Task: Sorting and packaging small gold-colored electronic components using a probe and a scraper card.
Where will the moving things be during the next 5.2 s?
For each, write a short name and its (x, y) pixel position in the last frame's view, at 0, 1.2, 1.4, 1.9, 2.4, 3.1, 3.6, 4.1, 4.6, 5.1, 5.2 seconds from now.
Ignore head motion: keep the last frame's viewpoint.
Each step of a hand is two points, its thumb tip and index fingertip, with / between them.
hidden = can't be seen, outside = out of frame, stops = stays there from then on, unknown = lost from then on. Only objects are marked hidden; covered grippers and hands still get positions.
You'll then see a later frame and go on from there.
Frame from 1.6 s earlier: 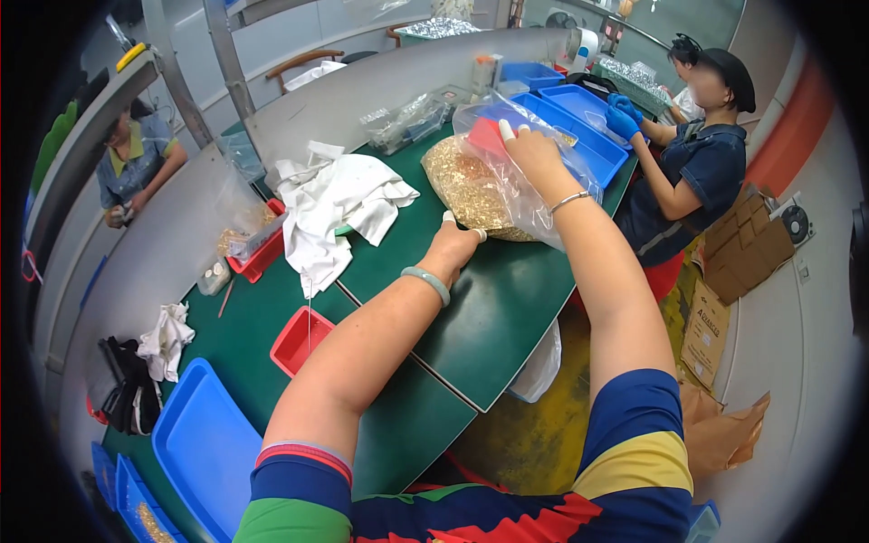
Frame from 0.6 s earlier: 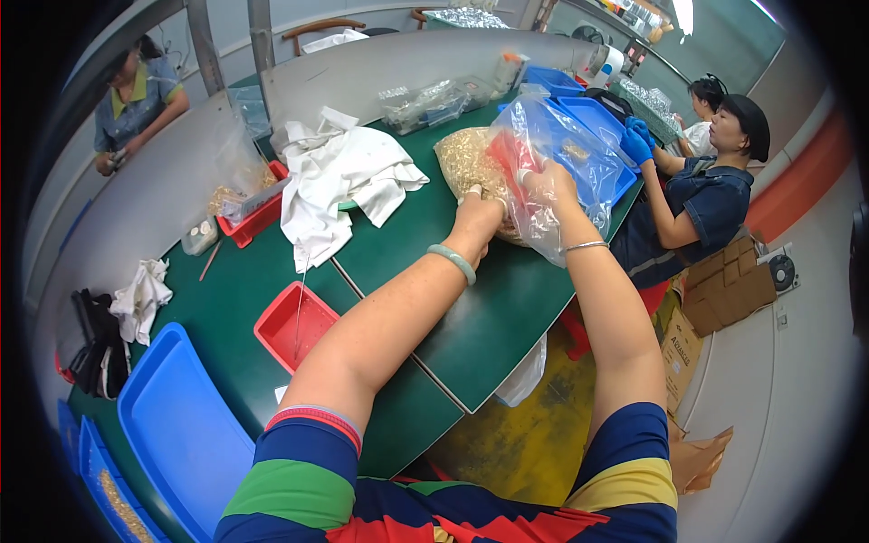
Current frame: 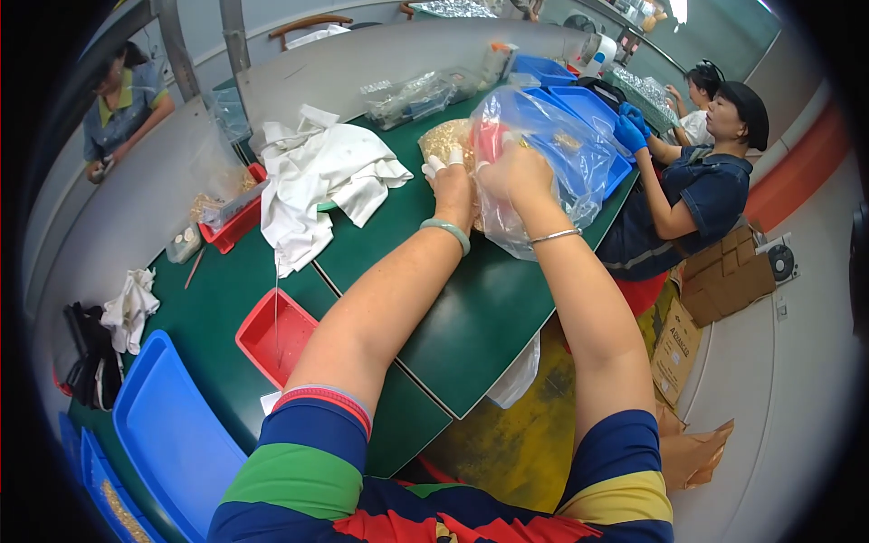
red bin of gold components: (490, 152) (506, 151) (518, 152) (552, 176) (631, 203) (202, 512) (171, 479) (169, 458) (172, 463) (195, 504) (198, 500)
large clear bag of gold components: (509, 170) (503, 172) (511, 170) (518, 200) stops
blue tray with rounded corners: (176, 437) (176, 437) (176, 437) (176, 437) (176, 437) (176, 437) (236, 483) stops
left hand: (450, 150)/(435, 157) (445, 119)/(446, 120) (426, 148)/(424, 136) (199, 349)/(212, 270) (113, 455)/(98, 406) (152, 507)/(138, 491) (166, 489)/(159, 478) stops
right hand: (489, 167)/(506, 143) (530, 163)/(514, 145) (539, 164)/(523, 146) (569, 180)/(551, 166) (648, 219)/(624, 190) (256, 521)/(217, 465) (188, 482)/(164, 437) (186, 452)/(162, 416) (187, 456)/(164, 420) (223, 497)/(188, 459) (227, 493)/(194, 455)

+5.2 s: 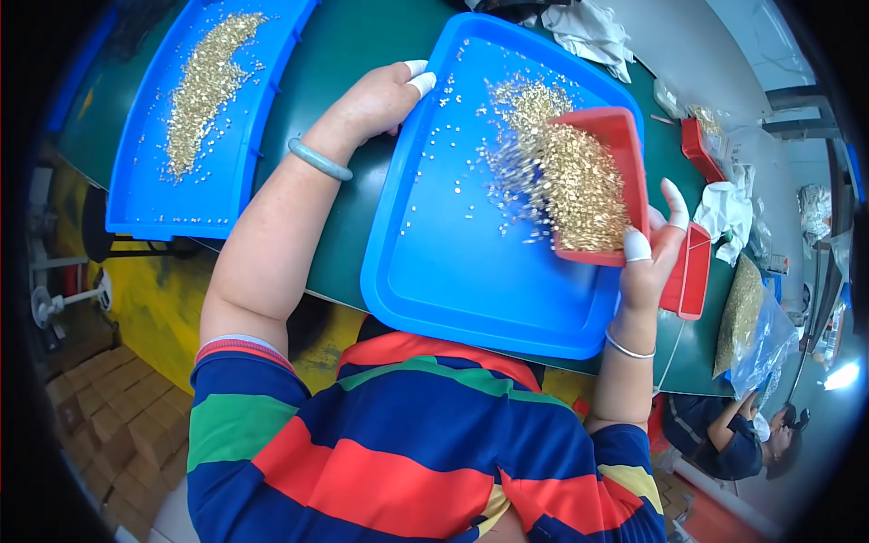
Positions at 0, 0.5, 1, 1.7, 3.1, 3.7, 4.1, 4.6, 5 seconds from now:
red bin of gold components: (596, 186) (584, 202) (645, 221) (622, 189) (682, 139) stops
blue tray with rounded corners: (498, 190) (499, 189) (503, 186) (521, 175) (516, 169) (516, 168) (510, 182) (519, 180) (524, 178)
left hand: (435, 79)/(428, 70) (432, 80)/(424, 70) (436, 76)/(428, 68) (447, 61)/(446, 55) (426, 62)/(421, 53) (430, 63)/(431, 51) (428, 72)/(427, 61) (450, 70)/(429, 46) (453, 69)/(437, 45)
right hand: (635, 235)/(667, 187) (626, 250)/(663, 201) (669, 268)/(685, 228) (664, 243)/(653, 195) (696, 133)/(697, 129) (634, 81)/(629, 79) (619, 101)/(620, 99) (646, 276)/(658, 255) (633, 296)/(649, 276)

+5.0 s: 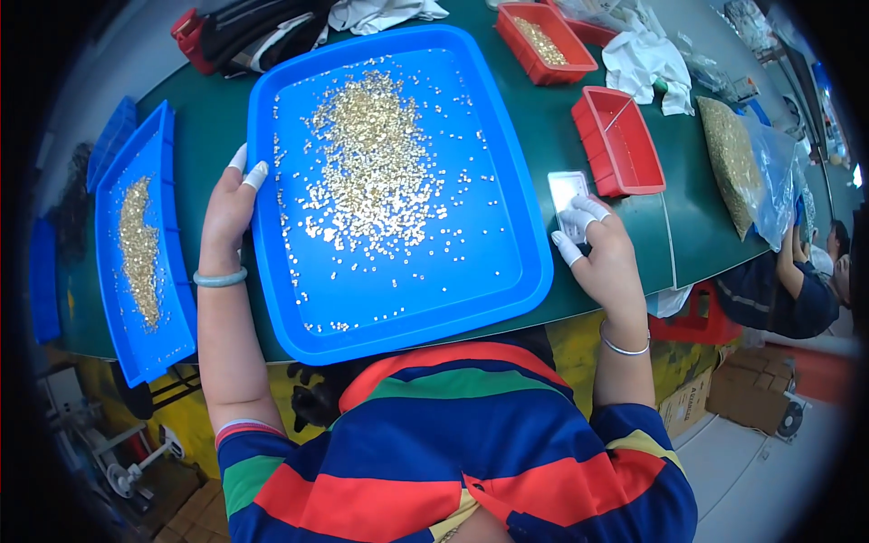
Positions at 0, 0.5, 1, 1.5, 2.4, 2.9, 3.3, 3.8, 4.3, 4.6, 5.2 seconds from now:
blue tray with rounded corners: (394, 194) (384, 202) (385, 204) (376, 211) (393, 206) (387, 195) (381, 207) (382, 211) (354, 191) (380, 210) (331, 283)
white scraper card: (570, 204) (580, 242) (552, 162) (526, 160) (554, 160) (658, 230) (633, 216) (641, 159) stops
left hand: (264, 163)/(254, 145) (259, 174)/(249, 156) (260, 175)/(248, 159) (260, 186)/(244, 164) (263, 176)/(251, 158) (252, 173)/(250, 158) (248, 199)/(243, 182) (260, 206)/(257, 181) (249, 181)/(246, 162) (267, 194)/(256, 171) (315, 423)/(311, 398)
right hand: (565, 239)/(571, 207) (577, 262)/(613, 184) (560, 161)/(550, 148) (502, 168)/(524, 170) (572, 155)/(557, 131) (677, 215)/(693, 193) (620, 203)/(637, 168) (512, 182)/(524, 153) (493, 154)/(501, 145) (515, 158)/(521, 161) (465, 270)/(462, 276)

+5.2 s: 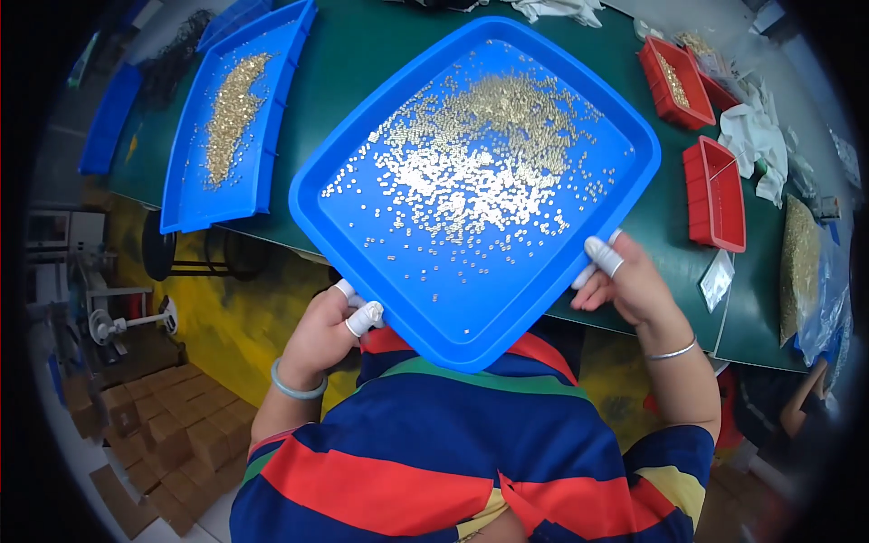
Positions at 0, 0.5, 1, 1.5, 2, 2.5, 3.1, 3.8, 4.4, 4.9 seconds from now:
blue tray with rounded corners: (475, 187) (484, 162) (478, 154) (502, 88) (551, 128) (557, 78) (608, 116) (545, 90) (589, 108) (539, 77)
left hand: (379, 306)/(383, 282) (363, 228)/(350, 189) (336, 170)/(325, 145) (360, 80)/(354, 62) (397, 100)/(390, 81) (400, 61)/(390, 45) (474, 77)/(456, 58) (400, 58)/(392, 45) (460, 67)/(447, 51) (405, 46)/(396, 35)
right hand: (589, 238)/(579, 244) (656, 137)/(668, 111) (623, 141)/(623, 132) (642, 119)/(639, 106) (671, 152)/(664, 136) (683, 110)/(673, 98) (698, 150)/(691, 137) (665, 122)/(661, 112) (687, 141)/(685, 143) (664, 120)/(664, 126)

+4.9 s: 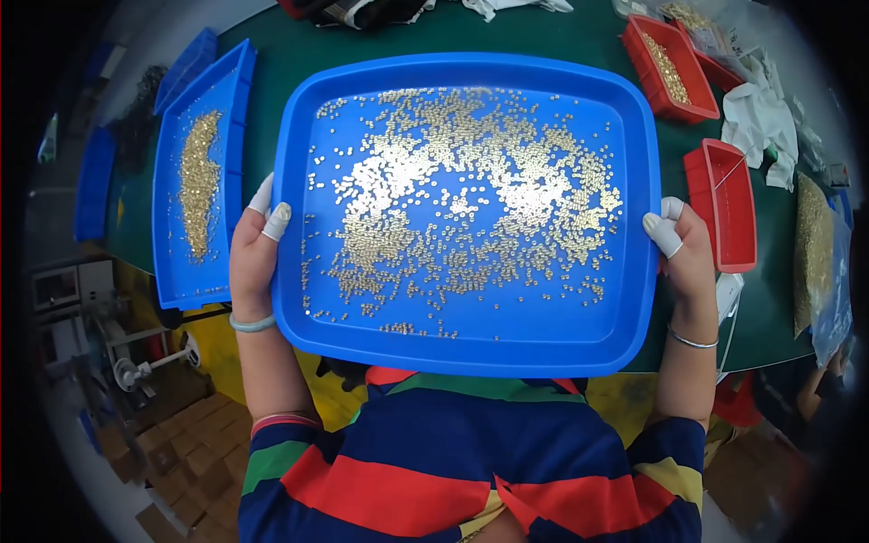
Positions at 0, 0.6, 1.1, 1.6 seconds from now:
blue tray with rounded corners: (466, 213) (516, 215) (501, 232) (474, 238)
left hand: (296, 208)/(291, 174) (347, 197)/(339, 167) (345, 214)/(341, 182) (320, 228)/(308, 196)
right hand: (650, 216)/(650, 222) (670, 212)/(669, 217) (657, 226)/(655, 229) (649, 235)/(668, 205)

